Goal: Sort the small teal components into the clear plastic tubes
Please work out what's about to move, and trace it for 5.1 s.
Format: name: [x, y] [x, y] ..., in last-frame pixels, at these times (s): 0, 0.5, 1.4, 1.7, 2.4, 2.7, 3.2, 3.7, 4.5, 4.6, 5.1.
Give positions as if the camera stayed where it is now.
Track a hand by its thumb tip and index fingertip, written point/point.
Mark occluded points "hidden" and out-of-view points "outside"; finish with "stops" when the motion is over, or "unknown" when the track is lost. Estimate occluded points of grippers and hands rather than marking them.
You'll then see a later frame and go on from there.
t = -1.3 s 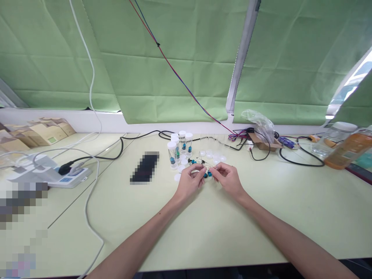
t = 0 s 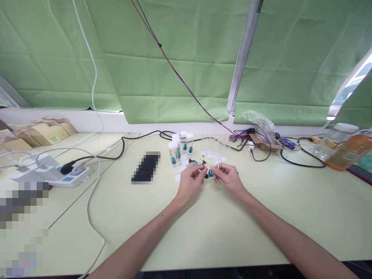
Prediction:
right hand: [212, 167]/[215, 175] [213, 166]/[214, 164] [215, 165]/[218, 172] [215, 165]/[218, 171] [218, 162]/[216, 169] [219, 161]/[217, 170] [219, 161]/[218, 170] [217, 163]/[216, 167] [216, 164]/[215, 174] [215, 164]/[216, 174] [216, 165]/[212, 164]

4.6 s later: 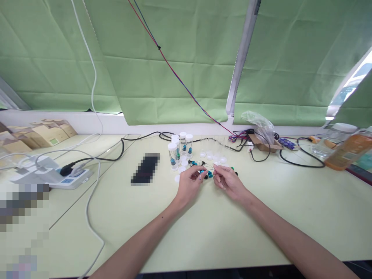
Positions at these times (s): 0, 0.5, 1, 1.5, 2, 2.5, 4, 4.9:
right hand: [214, 165]/[215, 175] [215, 166]/[212, 165] [216, 165]/[213, 166] stops

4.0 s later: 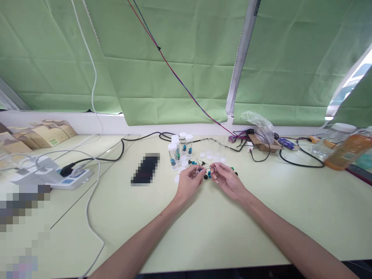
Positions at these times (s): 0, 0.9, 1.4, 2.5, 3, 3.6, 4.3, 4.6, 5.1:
right hand: [216, 165]/[212, 167] [218, 163]/[214, 168] [218, 162]/[216, 172] [217, 164]/[213, 169] [214, 165]/[214, 175] [214, 165]/[215, 177] [217, 165]/[212, 168] [217, 164]/[214, 171] [216, 163]/[215, 174]

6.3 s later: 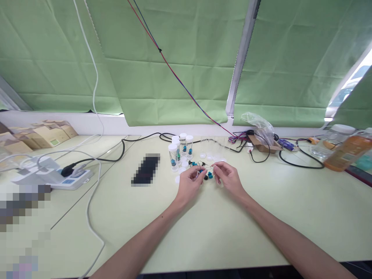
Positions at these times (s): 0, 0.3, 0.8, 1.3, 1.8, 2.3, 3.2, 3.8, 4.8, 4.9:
teal component with wire leads: [199, 172] [201, 173] [201, 172] [201, 173] [201, 173] [198, 169] [201, 170] [197, 168] [193, 166] [192, 165]
left hand: [206, 171]/[207, 172] [208, 172]/[208, 172] [208, 172]/[207, 172] [207, 173]/[207, 173] [208, 173]/[208, 173] [205, 169]/[202, 170] [205, 171]/[203, 168] [202, 166]/[200, 169] [194, 159]/[196, 162] [193, 158]/[195, 162]
right hand: [214, 166]/[213, 168] [214, 167]/[215, 174] [214, 167]/[218, 177] [214, 167]/[220, 178] [214, 166]/[219, 178] [217, 163]/[219, 174] [213, 177]/[216, 182] [216, 171]/[216, 176] [207, 176]/[204, 171] [206, 178]/[203, 171]

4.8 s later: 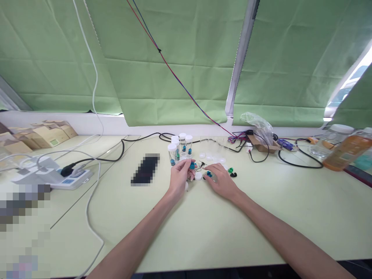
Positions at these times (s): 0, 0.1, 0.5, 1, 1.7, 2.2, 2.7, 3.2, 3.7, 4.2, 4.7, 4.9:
teal component with wire leads: [192, 166] [191, 165] [192, 165] [193, 166] [194, 167] [197, 169] [200, 171] stops
left hand: [193, 159]/[195, 162] [191, 158]/[194, 161] [193, 159]/[196, 163] [193, 159]/[197, 164] [195, 160]/[198, 165] [199, 163]/[200, 167] [202, 166]/[204, 172] [202, 166]/[203, 174] [203, 166]/[204, 172] [203, 166]/[205, 174] [202, 166]/[203, 172] [202, 166]/[202, 169]

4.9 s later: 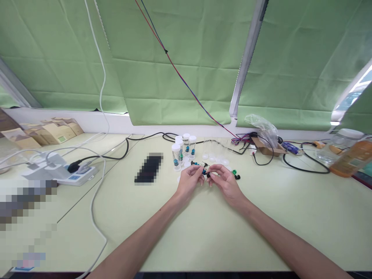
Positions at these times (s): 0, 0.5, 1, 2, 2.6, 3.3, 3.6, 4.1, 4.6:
left hand: [206, 167]/[205, 170] [205, 168]/[204, 168] [207, 170]/[203, 167] [208, 169]/[205, 167] [206, 168]/[205, 167] [206, 169]/[207, 167] [206, 169]/[208, 167] [208, 171]/[211, 167] [213, 178]/[213, 167]

